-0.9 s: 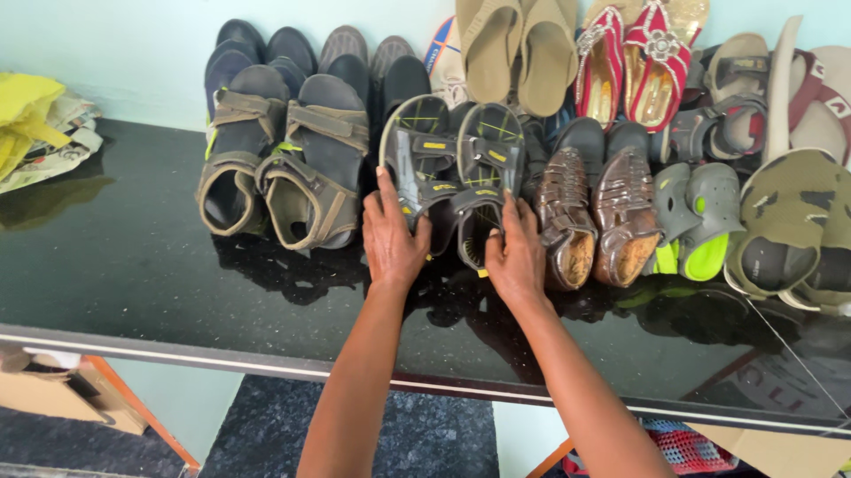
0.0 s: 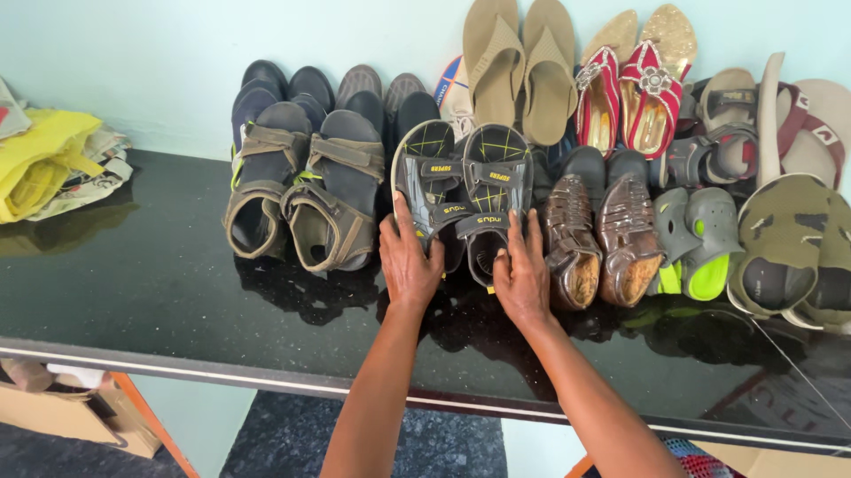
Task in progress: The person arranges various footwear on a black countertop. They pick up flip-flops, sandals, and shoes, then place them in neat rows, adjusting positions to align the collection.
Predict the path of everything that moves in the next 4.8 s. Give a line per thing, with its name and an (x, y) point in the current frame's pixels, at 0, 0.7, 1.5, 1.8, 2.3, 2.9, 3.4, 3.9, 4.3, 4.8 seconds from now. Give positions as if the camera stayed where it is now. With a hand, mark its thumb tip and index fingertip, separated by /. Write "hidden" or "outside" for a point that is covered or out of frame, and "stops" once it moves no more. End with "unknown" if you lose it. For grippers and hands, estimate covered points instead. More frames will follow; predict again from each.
black sandal with yellow lines: (428, 186) (424, 25) outside outside outside (415, 1) outside outside stops
black sandal with yellow lines: (496, 197) (475, 41) outside outside outside outside outside outside stops
left hand: (435, 241)/(392, 195) (410, 63)/(377, 14) (481, 54)/outside (445, 11)/outside (390, 34)/(374, 24) (399, 75)/(383, 52) (408, 72)/(382, 20) (360, 83)/(355, 56) (335, 135)/(331, 111) (306, 164)/(304, 132)
right hand: (507, 256)/(517, 214) (485, 78)/(506, 36) (542, 63)/(560, 33) (540, 22)/(545, 8) (476, 39)/(486, 45) (453, 74)/(478, 71) (448, 80)/(477, 50) (392, 122)/(401, 87) (356, 176)/(383, 139) (346, 162)/(347, 125)

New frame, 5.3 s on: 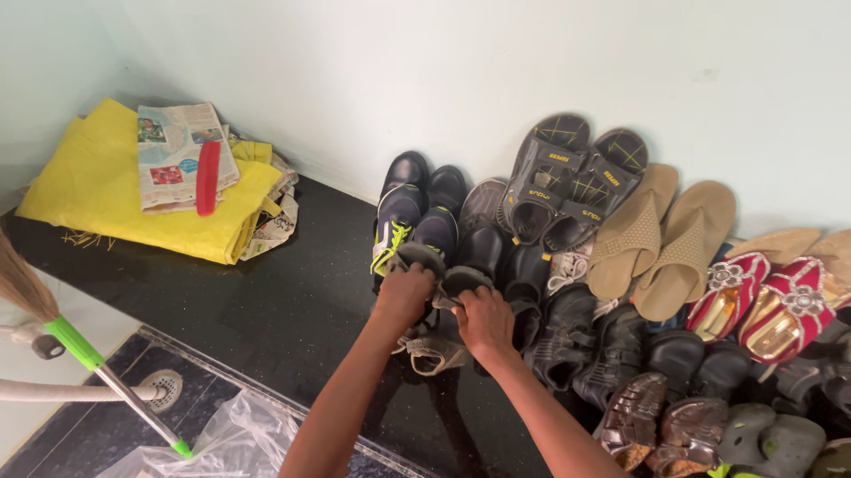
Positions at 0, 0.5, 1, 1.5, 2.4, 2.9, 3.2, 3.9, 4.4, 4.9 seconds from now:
olive strap sandal: (406, 289) (420, 233) (436, 150) (442, 160) (440, 170) (443, 165) (450, 167) stops
olive strap sandal: (449, 319) (473, 268) (490, 184) (485, 189) (480, 204) (493, 193) stops
shiny brown leather sandal: (633, 416) (633, 416) (633, 416) (633, 416) (633, 416) (633, 416) (633, 416) (633, 416) (633, 416) (652, 438)
shiny brown leather sandal: (687, 436) (687, 436) (687, 436) (687, 436) (687, 436) (687, 436) (687, 436) (687, 436) (687, 436) (711, 460)
left hand: (418, 296)/(426, 283) (430, 241)/(439, 226) (450, 150)/(456, 131) (448, 148)/(455, 134) (455, 163)/(459, 130) (485, 182)/(493, 145) (524, 225)/(534, 193) (602, 305)/(620, 271) (626, 392)/(646, 358) (664, 418)/(670, 403)
right hand: (457, 309)/(465, 303) (481, 256)/(489, 244) (497, 165)/(506, 152) (489, 164)/(498, 153) (484, 169)/(489, 157) (495, 190)/(506, 151) (532, 231)/(544, 201) (608, 314)/(626, 281) (653, 408)/(657, 366) (698, 456)/(704, 415)

